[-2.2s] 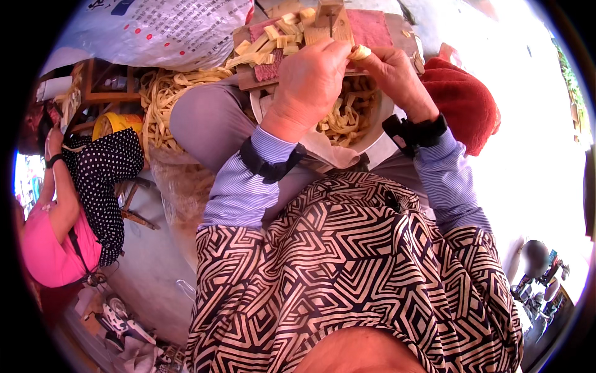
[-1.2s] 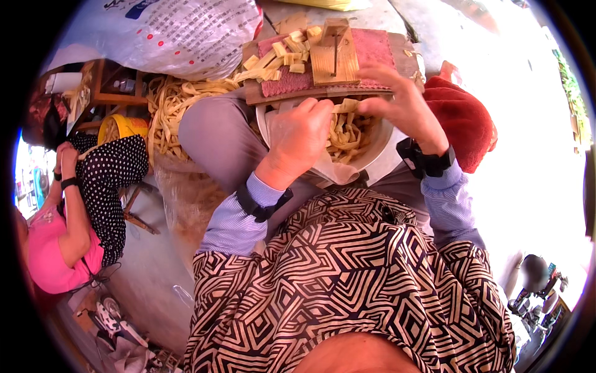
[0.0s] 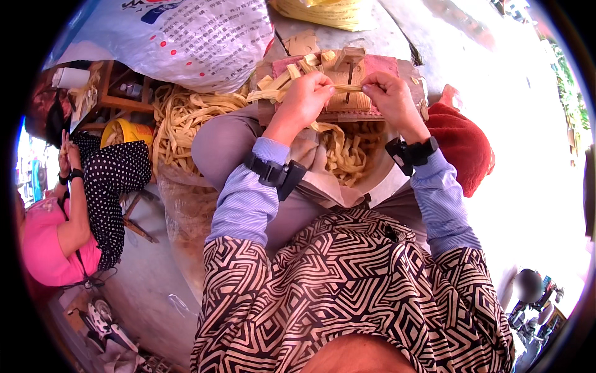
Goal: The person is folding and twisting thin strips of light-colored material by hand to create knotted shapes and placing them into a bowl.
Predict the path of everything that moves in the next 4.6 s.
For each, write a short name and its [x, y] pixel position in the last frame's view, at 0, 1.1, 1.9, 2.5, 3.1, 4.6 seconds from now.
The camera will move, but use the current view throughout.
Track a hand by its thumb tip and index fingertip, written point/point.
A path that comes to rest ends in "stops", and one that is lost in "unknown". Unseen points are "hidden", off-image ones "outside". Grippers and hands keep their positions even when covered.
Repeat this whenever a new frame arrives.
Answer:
long pale yellow strip: [346, 89] [374, 112] [370, 119] [363, 141] [363, 153] [351, 113]
left hand: [332, 89]/[330, 92] [379, 126]/[387, 123] [368, 130]/[362, 122] [349, 148]/[347, 148] [367, 155]/[360, 160] [342, 105]/[342, 105]
right hand: [365, 87]/[363, 85] [378, 111]/[371, 100] [366, 132]/[363, 124] [375, 141]/[370, 116] [376, 154]/[375, 142] [368, 110]/[365, 94]

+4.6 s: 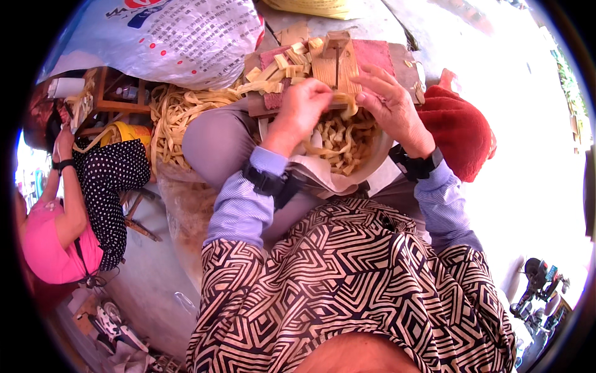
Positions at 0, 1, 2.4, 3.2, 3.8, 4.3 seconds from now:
long pale yellow strip: [341, 99] [363, 114] [360, 124] [337, 77] [345, 99] [367, 95]
left hand: [332, 92]/[332, 92] [356, 127]/[360, 118] [341, 131]/[340, 129] [320, 76]/[321, 79] [345, 98]/[347, 101] [364, 103]/[375, 102]
right hand: [357, 95]/[353, 79] [362, 113]/[366, 118] [368, 122]/[370, 108] [359, 73]/[355, 71] [351, 84]/[351, 82] [363, 94]/[353, 90]

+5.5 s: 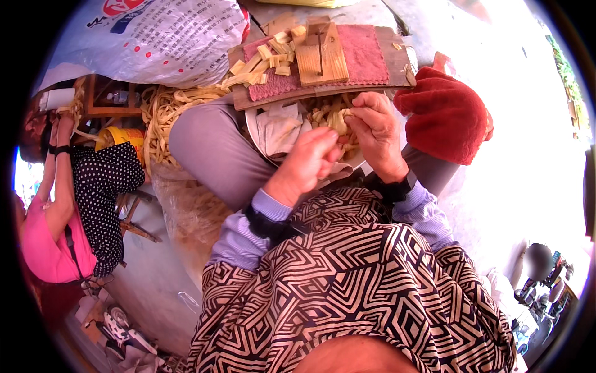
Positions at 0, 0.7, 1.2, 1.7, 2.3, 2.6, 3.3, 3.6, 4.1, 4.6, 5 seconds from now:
long pale yellow strip: [342, 121] [342, 112] [320, 60] [298, 60] [321, 146] [354, 102] [333, 114] [337, 116] [321, 130] [266, 98] [300, 85]
small pale yellow knot: hidden hidden hidden [350, 63] [370, 78] hidden hidden hidden hidden hidden hidden
left hand: [335, 126]/[341, 136] [335, 118]/[332, 116] [304, 61]/[306, 60] [298, 63]/[298, 58] unknown
right hand: [353, 115]/[355, 109] [350, 109]/[347, 111] [341, 57]/[342, 56] [353, 70]/[346, 66] [379, 90]/[368, 93] [367, 121]/[366, 120] [353, 138]/[347, 116] [356, 77]/[371, 78] [449, 46]/[439, 49] [339, 137]/[341, 136] [339, 152]/[340, 150]

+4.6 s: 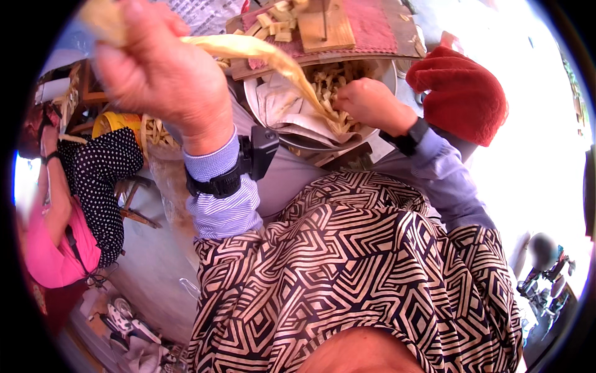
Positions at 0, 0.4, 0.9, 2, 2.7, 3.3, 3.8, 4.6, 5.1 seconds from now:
long pale yellow strip: [256, 49] [299, 51] [345, 75] [275, 91] outside outside [352, 96] [347, 75] [352, 92]
stained white cloth: [284, 110] [284, 110] [284, 110] [288, 110] [208, 102] [217, 95] [201, 127] stops
left hand: outside [312, 57]/[311, 59] [350, 97]/[346, 98] [283, 33]/[274, 43] unknown
right hand: [343, 111]/[345, 111] [343, 129]/[344, 128] [366, 100]/[359, 93] [320, 134]/[323, 129] [138, 49]/[135, 53] [180, 171]/[174, 153] [359, 70]/[352, 70] [345, 77]/[340, 66] [349, 85]/[336, 93]

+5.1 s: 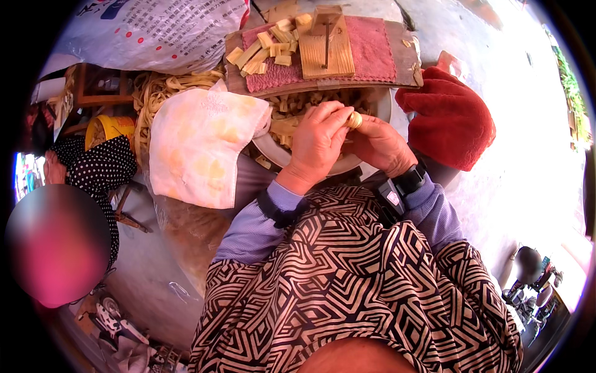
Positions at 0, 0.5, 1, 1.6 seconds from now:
long pale yellow strip: [354, 119] [361, 122] [351, 123] [342, 81]
left hand: [346, 126]/[351, 108] [348, 130]/[355, 142] [339, 129]/[333, 130] [330, 86]/[328, 92]
right hand: [351, 112]/[337, 119] [363, 107]/[364, 101] [367, 128]/[371, 124] [360, 85]/[356, 81]

